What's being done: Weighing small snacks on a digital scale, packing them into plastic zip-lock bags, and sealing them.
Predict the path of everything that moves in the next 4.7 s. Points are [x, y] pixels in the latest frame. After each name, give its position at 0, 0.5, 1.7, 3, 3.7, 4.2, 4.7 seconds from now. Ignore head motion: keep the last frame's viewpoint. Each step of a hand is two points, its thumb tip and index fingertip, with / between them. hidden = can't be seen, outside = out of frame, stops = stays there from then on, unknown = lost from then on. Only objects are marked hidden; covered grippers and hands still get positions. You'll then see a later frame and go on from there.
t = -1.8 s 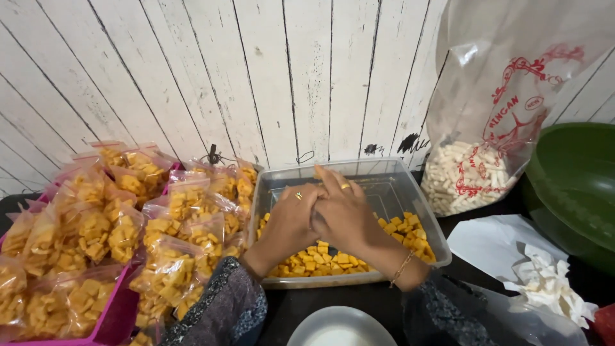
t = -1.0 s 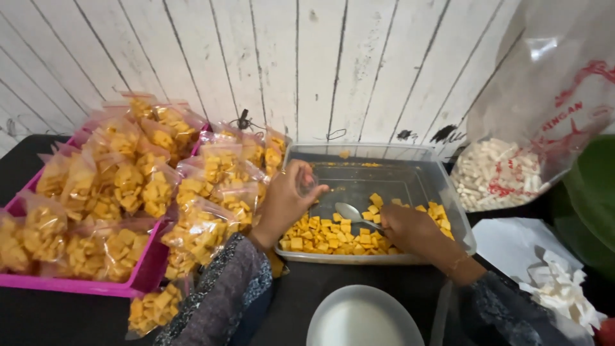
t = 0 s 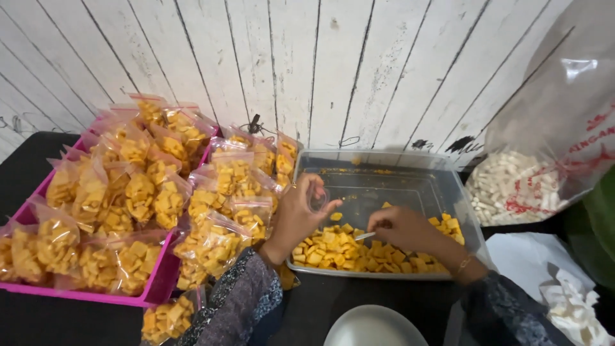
metal spoon: [363, 235] [366, 195] [390, 228] [385, 236] [349, 183] [342, 189] [342, 200]
small zip-lock snack bag: [317, 197] [328, 204] stops
left hand: [340, 206]/[321, 188] [349, 223]/[333, 199] [341, 214]/[329, 193] [342, 214]/[328, 193] [346, 214]/[329, 191] [344, 212]/[325, 197] [348, 213]/[328, 200]
right hand: [376, 230]/[369, 237] [391, 188]/[395, 196] [410, 222]/[402, 222] [404, 230]/[397, 234] [378, 180]/[381, 186] [382, 195]/[383, 202] [369, 208]/[369, 211]

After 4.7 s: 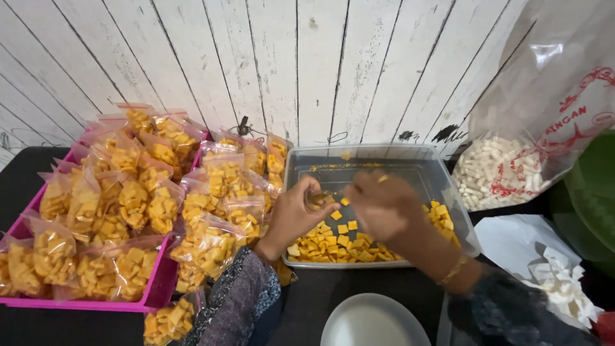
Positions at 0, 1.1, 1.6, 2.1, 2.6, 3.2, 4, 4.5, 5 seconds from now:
metal spoon: [332, 195] hidden [373, 234] stops
small zip-lock snack bag: [317, 201] [360, 243] outside outside outside [380, 338] outside outside outside
left hand: [339, 207]/[319, 195] [359, 202]/[350, 184] [331, 302]/[324, 266] [309, 328]/[313, 310] [297, 332]/[302, 314] outside/[357, 314] outside outside outside
right hand: [358, 201]/[358, 204] [360, 245]/[365, 214] [368, 345]/[371, 304] [408, 341]/[415, 322] outside outside outside outside outside

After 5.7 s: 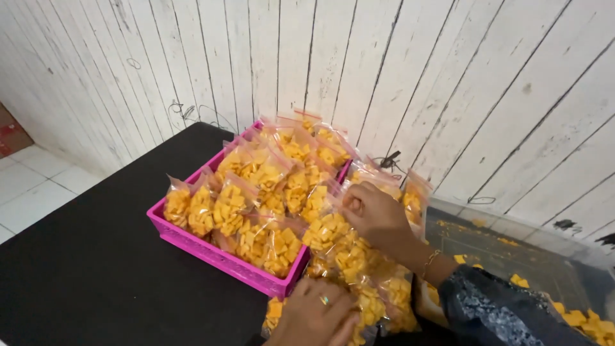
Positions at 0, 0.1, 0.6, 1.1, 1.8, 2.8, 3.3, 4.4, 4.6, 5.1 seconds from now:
metal spoon: [530, 322] [530, 322] [530, 322] [530, 322] [530, 322] [530, 322] [530, 322] [535, 302] [597, 310] outside
small zip-lock snack bag: [327, 227] [328, 229] [338, 238] stops
small zip-lock snack bag: outside outside outside outside outside outside outside [515, 283] [518, 285] [519, 290]
left hand: [357, 310]/[357, 302] [350, 300]/[350, 288] [342, 312]/[351, 303] outside outside outside outside [512, 307]/[506, 273] [512, 303]/[506, 270] [510, 309]/[507, 270]
right hand: [345, 208]/[349, 213] [346, 211]/[356, 210] outside outside outside outside outside [568, 332]/[558, 317] outside outside

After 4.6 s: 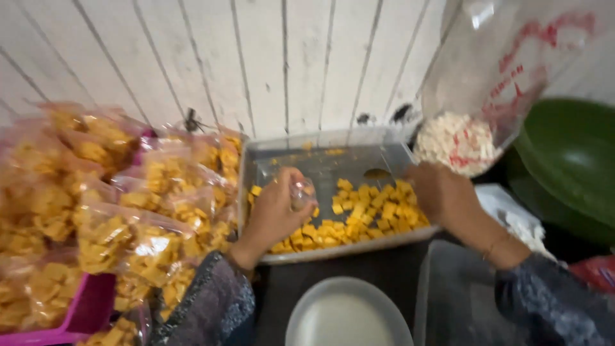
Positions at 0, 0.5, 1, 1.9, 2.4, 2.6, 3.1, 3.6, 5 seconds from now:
metal spoon: [389, 176] [363, 231] [375, 186] [312, 192] [320, 190] [363, 165] [347, 228] [356, 179] [369, 188]
small zip-lock snack bag: [302, 194] [304, 198] [301, 196] [298, 203] [301, 200] [293, 198] [294, 197] [301, 202] [291, 201]
left hand: [316, 208]/[302, 182] [317, 213]/[303, 181] [315, 213]/[303, 181] [317, 212]/[306, 172] [316, 213]/[307, 175] [309, 202]/[291, 165] [313, 202]/[293, 164] [317, 214]/[303, 167] [310, 208]/[288, 159]
right hand: [415, 189]/[408, 175] [374, 228]/[368, 232] [401, 184]/[393, 184] [341, 181]/[338, 186] [344, 189]/[346, 191] [392, 162]/[393, 163] [363, 221]/[362, 226] [383, 177]/[382, 175] [396, 184]/[398, 185]

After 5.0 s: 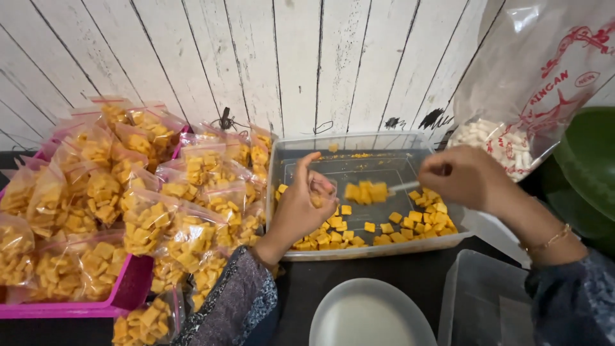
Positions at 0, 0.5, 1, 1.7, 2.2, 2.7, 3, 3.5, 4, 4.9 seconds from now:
metal spoon: [396, 188] [350, 176] [338, 198] [370, 218] [358, 177] [393, 188] [376, 226] hidden hidden hidden
small zip-lock snack bag: [321, 195] [322, 197] [326, 199] [319, 190] [327, 193] [326, 196] [323, 197] [382, 234] [354, 330] [361, 325]
left hand: [337, 204]/[318, 156] [342, 206]/[321, 154] [350, 211]/[328, 158] [341, 197]/[311, 150] [347, 212]/[322, 156] [343, 207]/[320, 154] [342, 200]/[318, 149] [395, 242]/[370, 153] [293, 290]/[286, 261] [273, 292]/[279, 274]
right hand: [424, 186]/[426, 188] [388, 179]/[400, 184] [372, 193]/[380, 204] [391, 213]/[392, 220] [390, 171]/[396, 178] [426, 187]/[428, 191] [404, 223]/[402, 221] [366, 224]/[374, 223] [370, 304]/[374, 293] [404, 287]/[398, 285]

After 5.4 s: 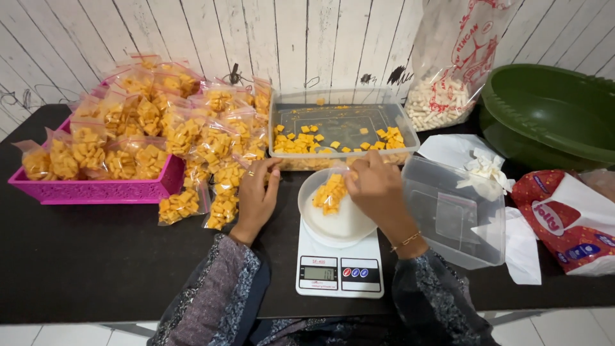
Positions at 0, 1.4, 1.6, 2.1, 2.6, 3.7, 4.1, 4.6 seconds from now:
small zip-lock snack bag: [332, 191] [321, 210] [310, 211] [308, 211] [249, 127] hidden hidden hidden
empty clear zip-lock bag: [455, 216] [455, 216] [455, 216] [455, 216] hidden hidden [454, 212] [480, 156]
left hand: [276, 170]/[281, 160] [326, 194]/[328, 192] [312, 189]/[317, 188] [302, 191]/[317, 199] [215, 183]/[223, 167] [239, 180]/[241, 174] [419, 175]/[426, 161] [456, 168]/[455, 166]
right hand: [351, 170]/[355, 170] [336, 201]/[336, 201] [331, 201]/[332, 205] [320, 203]/[325, 208] [270, 108]/[274, 117] [439, 209]/[443, 202] [461, 225]/[454, 224] [483, 170]/[470, 174]

